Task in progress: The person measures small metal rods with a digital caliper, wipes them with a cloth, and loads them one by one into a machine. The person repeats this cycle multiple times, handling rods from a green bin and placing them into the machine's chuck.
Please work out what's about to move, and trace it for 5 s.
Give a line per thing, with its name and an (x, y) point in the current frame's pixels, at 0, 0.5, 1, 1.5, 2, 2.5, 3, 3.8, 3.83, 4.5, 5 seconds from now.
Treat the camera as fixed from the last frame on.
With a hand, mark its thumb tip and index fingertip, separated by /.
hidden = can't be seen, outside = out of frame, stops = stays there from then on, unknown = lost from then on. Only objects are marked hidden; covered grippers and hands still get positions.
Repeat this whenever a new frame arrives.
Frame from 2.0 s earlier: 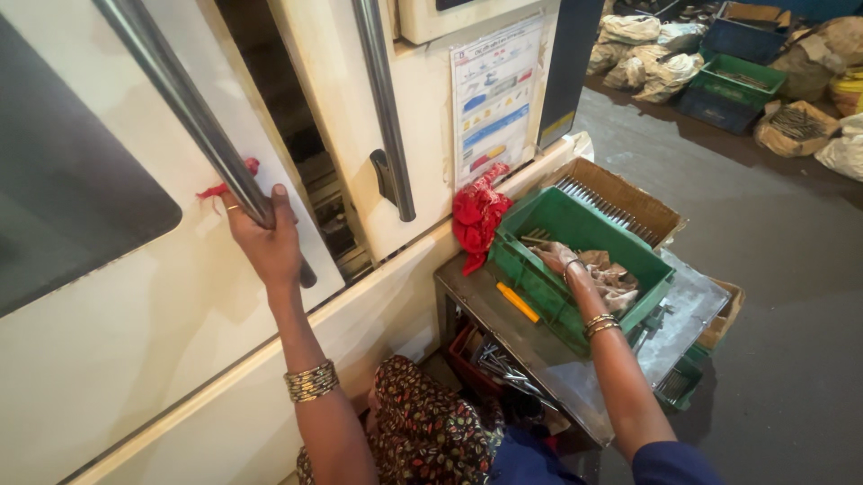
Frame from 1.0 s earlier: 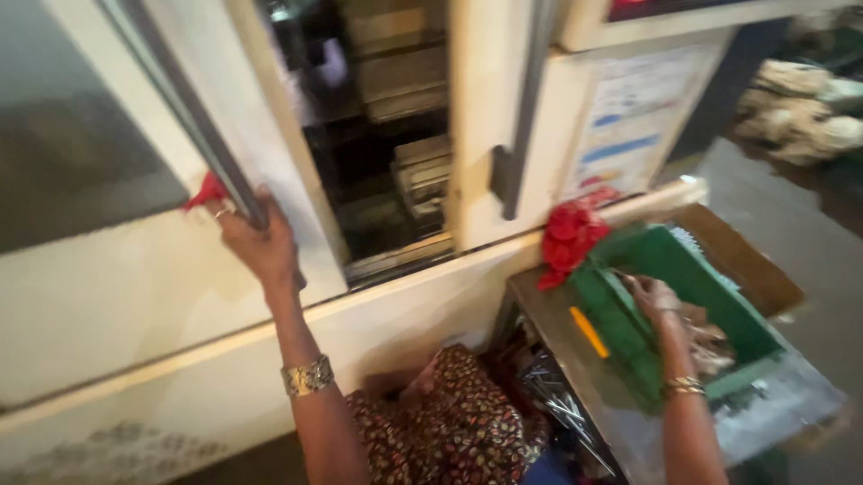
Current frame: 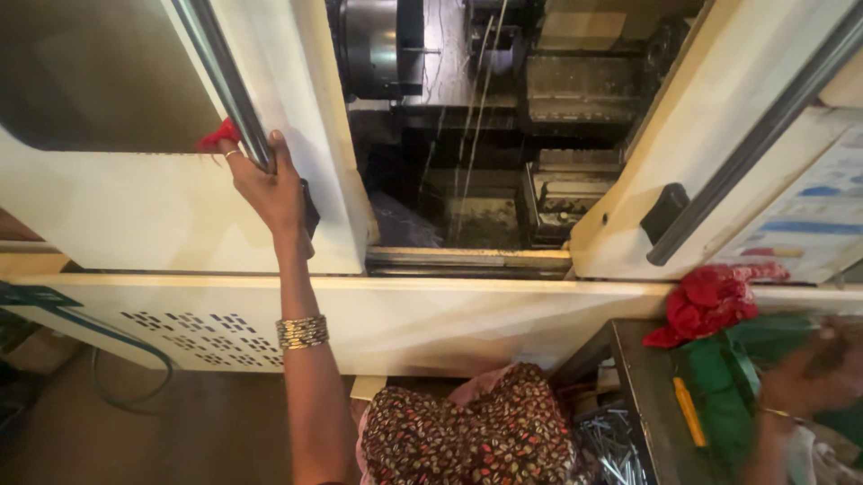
cream sliding machine door with window and bar handle: (182, 135) (143, 126) (139, 115) (141, 124) (148, 124) (148, 128) (140, 126) (255, 132) (259, 130) (291, 143) (390, 158)
small metal rod: hidden hidden (468, 60) (444, 50) (442, 52) (438, 52) (440, 52) (470, 48) (470, 48) (470, 48) hidden
left hand: (275, 132)/(237, 119) (251, 145)/(197, 123) (250, 153)/(216, 149) (247, 155)/(239, 168) (251, 159)/(240, 169) (250, 161)/(222, 162) (242, 159)/(218, 164) (274, 156)/(229, 155) (274, 157)/(235, 156) (319, 164)/(254, 169) (467, 187)/(403, 164)
right hand: (818, 332)/(818, 326) (458, 123)/(450, 124) (436, 39)/(440, 49) (443, 42)/(446, 50) (445, 40)/(445, 49) (442, 43)/(443, 49) (442, 43)/(442, 52) (750, 146)/(764, 129) (802, 135)/(817, 121) outside (786, 295)/(813, 305)

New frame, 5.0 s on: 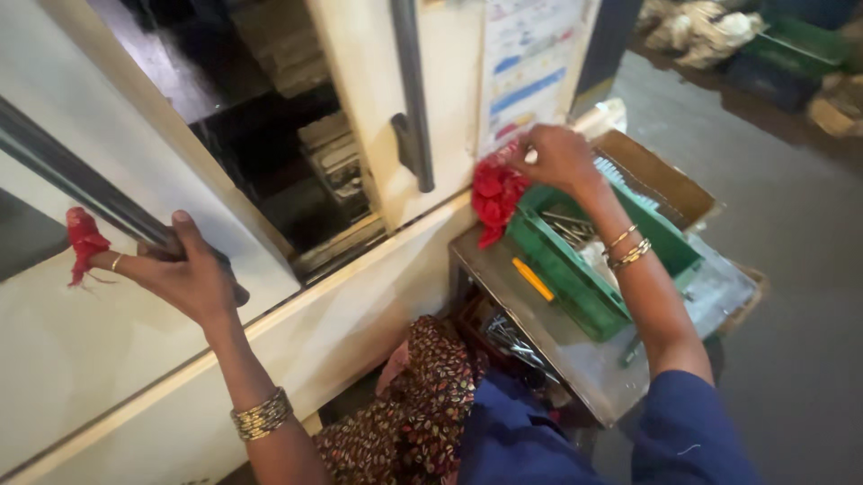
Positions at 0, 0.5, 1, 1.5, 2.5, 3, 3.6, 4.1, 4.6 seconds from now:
cream sliding machine door with window and bar handle: (94, 249) (211, 187) (210, 157) (193, 170) stops
beige wiping cloth: (599, 260) (617, 274) (615, 259) (582, 231) (568, 223) (560, 214) (576, 220) (592, 198) (574, 207)
left hand: (186, 234)/(85, 256) (312, 174)/(236, 176) (353, 165)/(324, 168) (388, 212)/(340, 207) (358, 373)/(329, 366) (358, 375)/(326, 363) (364, 379)/(343, 383) stops
right hand: (509, 161)/(530, 158) (590, 270)/(601, 245) (600, 280)/(593, 246) (566, 228)/(577, 200) (551, 222)/(550, 196) (560, 212)/(563, 198) (566, 203)/(583, 204) (619, 159)/(624, 170) (583, 184)/(602, 186)

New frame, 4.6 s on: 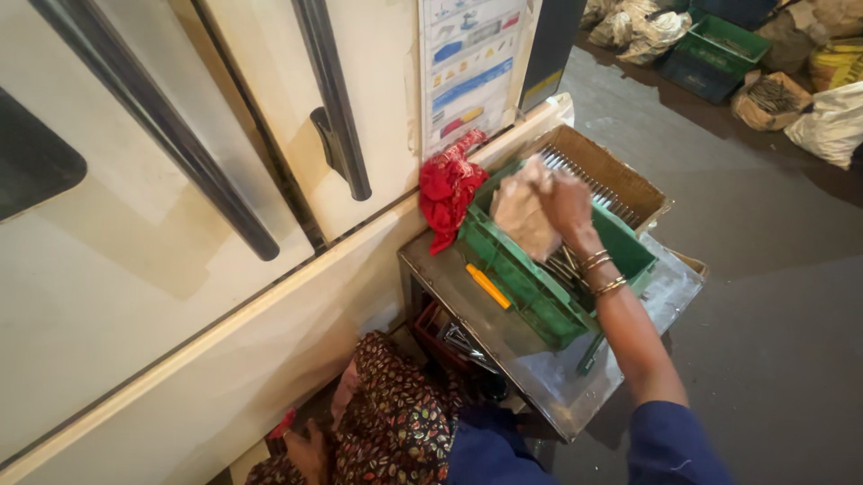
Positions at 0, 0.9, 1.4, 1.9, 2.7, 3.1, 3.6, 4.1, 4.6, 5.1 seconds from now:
beige wiping cloth: (523, 213) (523, 227) (523, 229) (520, 229) (520, 231) (527, 236) (524, 233) (517, 211) (517, 158) (662, 223)
left hand: (310, 408)/(286, 404) (306, 407)/(282, 403) (307, 406)/(288, 405) (307, 409)/(286, 402) (307, 400)/(287, 391) (294, 402)/(274, 395) (154, 171)/(45, 140) outside outside outside
right hand: (534, 187)/(553, 188) (499, 226)/(509, 202) (502, 225)/(503, 195) (497, 222)/(518, 212) (499, 226)/(515, 223) (504, 226)/(518, 218) (495, 208)/(512, 205) (506, 170)/(517, 174) (602, 120)/(559, 104) (709, 196)/(688, 173)

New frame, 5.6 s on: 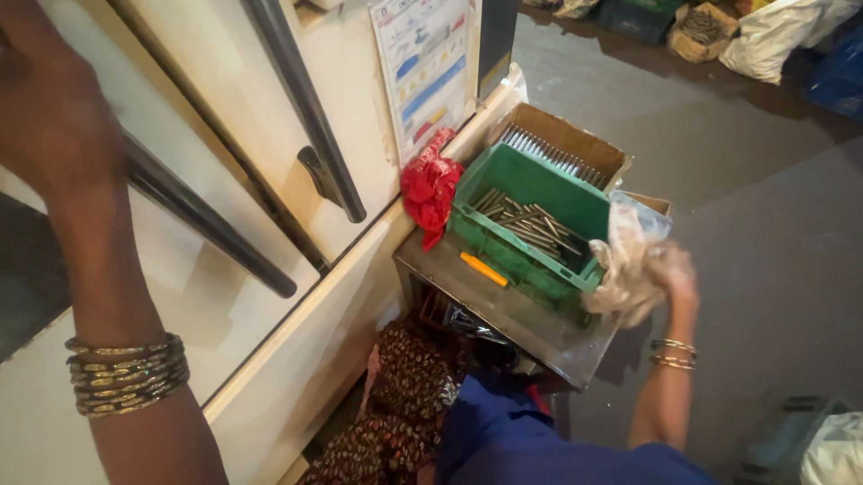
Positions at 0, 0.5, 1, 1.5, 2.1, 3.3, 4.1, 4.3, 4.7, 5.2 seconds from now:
cream sliding machine door with window and bar handle: (151, 249) (151, 249) (151, 249) (151, 249) (151, 249) (151, 249) (133, 235) (108, 236) (10, 256) outside
beige wiping cloth: (623, 273) (633, 291) stops
small metal rod: hidden hidden hidden (515, 222) (524, 192) (573, 200) (569, 200) (537, 222) (531, 215) (533, 210)
left hand: (22, 32)/(82, 61) (29, 19)/(76, 68) outside/(46, 28) outside/(60, 37) (35, 24)/(71, 15) (85, 64)/(99, 35) (225, 180)/(148, 167) (223, 177)/(170, 178) (179, 208)/(124, 217) (23, 300)/outside
right hand: (643, 246)/(653, 234) (539, 226)/(538, 218) (519, 232)/(522, 234) (523, 230)/(524, 227) (544, 184)/(543, 179) (555, 205)/(560, 199) (559, 211)/(562, 204) (527, 227)/(534, 218) (528, 224)/(531, 210) (530, 213)/(537, 209)

